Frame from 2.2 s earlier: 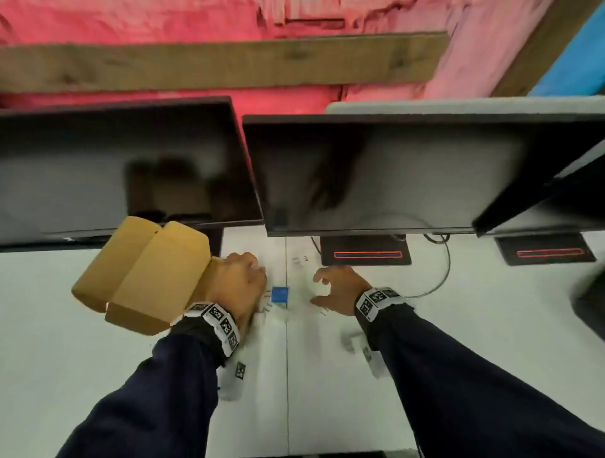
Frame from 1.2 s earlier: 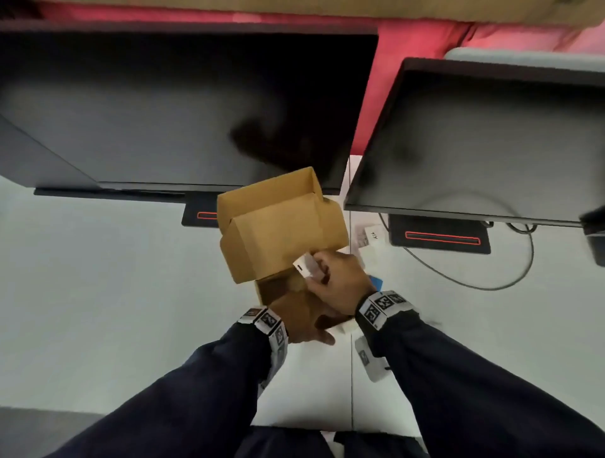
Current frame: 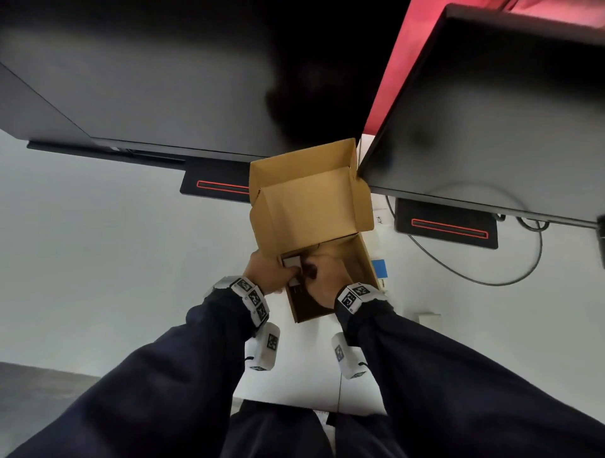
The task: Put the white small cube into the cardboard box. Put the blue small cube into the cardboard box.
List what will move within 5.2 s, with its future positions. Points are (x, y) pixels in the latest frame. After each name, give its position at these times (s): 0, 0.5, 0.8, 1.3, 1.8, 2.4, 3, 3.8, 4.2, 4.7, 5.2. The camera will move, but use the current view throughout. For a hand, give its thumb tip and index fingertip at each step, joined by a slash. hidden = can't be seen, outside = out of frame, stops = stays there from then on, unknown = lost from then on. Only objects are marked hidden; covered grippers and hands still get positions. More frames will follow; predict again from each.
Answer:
cardboard box with hinged lid: (314, 229) (286, 221) (288, 222) (288, 221) (289, 217) stops
white cube charger: (293, 265) (266, 257) stops
white cube charger: (373, 243) (364, 235) (360, 237) (293, 251) (282, 248) stops
white cube charger with printed mark: (380, 219) (380, 219) (380, 219) (380, 219) (380, 219) (371, 218) (326, 238) (298, 237) (301, 242) stops
blue cube charger: (379, 268) (379, 268) (379, 268) (379, 268) (379, 268) (379, 268) hidden hidden (375, 266) (334, 238) (328, 237)
left hand: (292, 270)/(288, 265) (266, 255)/(262, 253) (270, 256)/(264, 254) (270, 254)/(266, 251) (282, 245)/(270, 245) (278, 243)/(259, 237) (284, 240)/(264, 235) (273, 235)/(259, 229) (279, 241)/(267, 232) stops
right hand: (301, 277)/(299, 273) (356, 236)/(362, 229) (356, 240)/(363, 229) (286, 258)/(295, 249) (294, 258)/(284, 254) (367, 227)/(371, 208) (320, 257)/(330, 238) (313, 244)/(309, 243) (363, 269)/(374, 255) (331, 252)/(337, 235) (314, 245)/(313, 242)

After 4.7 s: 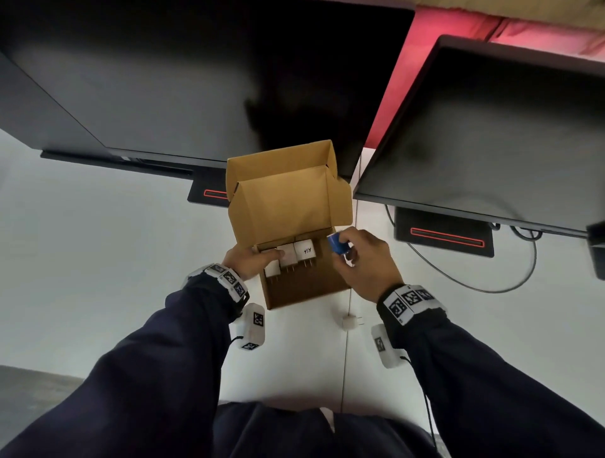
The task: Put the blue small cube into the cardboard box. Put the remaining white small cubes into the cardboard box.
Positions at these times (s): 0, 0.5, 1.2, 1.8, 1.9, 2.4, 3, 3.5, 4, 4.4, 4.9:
blue cube charger: (337, 244) (329, 248) (314, 254) stops
small white cube charger: (349, 322) (349, 322) (349, 322) (297, 280) (291, 277) (279, 292) stops
white cube charger: hidden hidden hidden hidden hidden hidden (387, 306) (333, 264) (306, 290) stops
left hand: (288, 250)/(273, 241) (285, 251)/(270, 241) (284, 261)/(265, 253) (277, 253)/(268, 254) (278, 254)/(269, 253) (279, 252)/(271, 244) (286, 267)/(279, 253) (285, 266)/(278, 256) (285, 264)/(278, 252) stops
right hand: (335, 257)/(340, 241) (318, 252)/(317, 249) (356, 305)/(357, 294) (290, 290)/(289, 268) (288, 284)/(285, 268) (291, 289)/(282, 279) (376, 318)/(383, 298) (330, 269)/(331, 251) (309, 285)/(301, 281) (340, 264)/(339, 263) (401, 335)/(416, 311)

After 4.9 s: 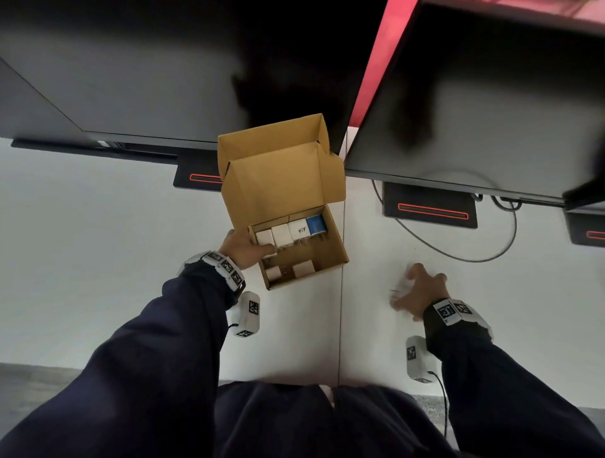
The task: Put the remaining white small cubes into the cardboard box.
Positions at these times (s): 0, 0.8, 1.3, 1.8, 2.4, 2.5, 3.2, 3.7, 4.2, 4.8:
cardboard box with hinged lid: (284, 204) (287, 204) (291, 206) (296, 207) stops
white cube charger: (303, 269) (303, 269) (303, 269) (291, 272) (289, 261) (293, 260) hidden hidden hidden hidden
white cube charger: (400, 297) (321, 250) (315, 266) hidden hidden hidden hidden hidden hidden hidden
right hand: (392, 306)/(406, 284) (328, 258)/(316, 245) (329, 253)/(320, 250) (292, 276)/(302, 267) (284, 274)/(289, 257) (284, 270)/(291, 259) (276, 278)/(267, 268) (284, 280)/(270, 273) (281, 283)/(268, 270) (283, 268)/(282, 267)

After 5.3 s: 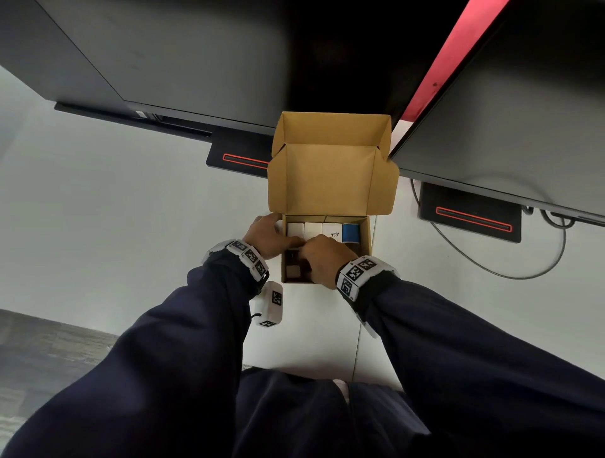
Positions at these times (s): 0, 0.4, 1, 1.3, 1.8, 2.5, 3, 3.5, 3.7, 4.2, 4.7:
white cube charger: hidden hidden hidden hidden hidden hidden hidden hidden (338, 271) (325, 265) (329, 261)
left hand: (305, 240)/(291, 223) (304, 239)/(294, 225) (305, 239)/(291, 224) (306, 238)/(293, 224) (306, 238)/(293, 224) (298, 238)/(292, 225) (298, 238)/(293, 226) (294, 234)/(290, 222) (291, 232)/(287, 223) (296, 228)/(293, 225) (283, 194)/(284, 194)
right hand: (309, 272)/(305, 262) (301, 273)/(309, 267) (299, 253)/(304, 258) (298, 266)/(302, 264) (298, 270)/(299, 268) (324, 270)/(321, 257) (307, 269)/(314, 253) (323, 253)/(329, 249) (346, 270)/(338, 258) (336, 269)/(328, 258) (382, 221)/(393, 235)

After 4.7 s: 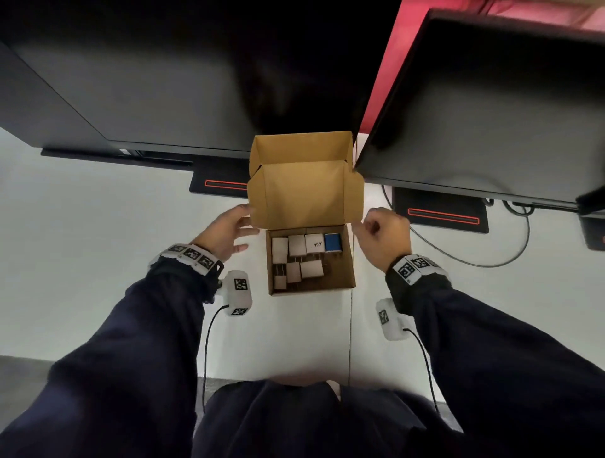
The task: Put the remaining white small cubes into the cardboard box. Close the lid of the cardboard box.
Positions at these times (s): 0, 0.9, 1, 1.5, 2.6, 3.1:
cardboard box with hinged lid: (306, 215) (313, 273) (312, 274) (314, 274) (313, 256) (313, 237)
left hand: (261, 211)/(263, 211) (277, 255)/(276, 244) (275, 264)/(274, 246) (285, 288)/(276, 282) (291, 275)/(275, 260) (286, 269)/(293, 229)
right hand: (356, 226)/(367, 237) (342, 260)/(350, 251) (342, 277)/(355, 264) (346, 275)/(353, 298) (356, 278)/(356, 274) (347, 265)/(339, 229)

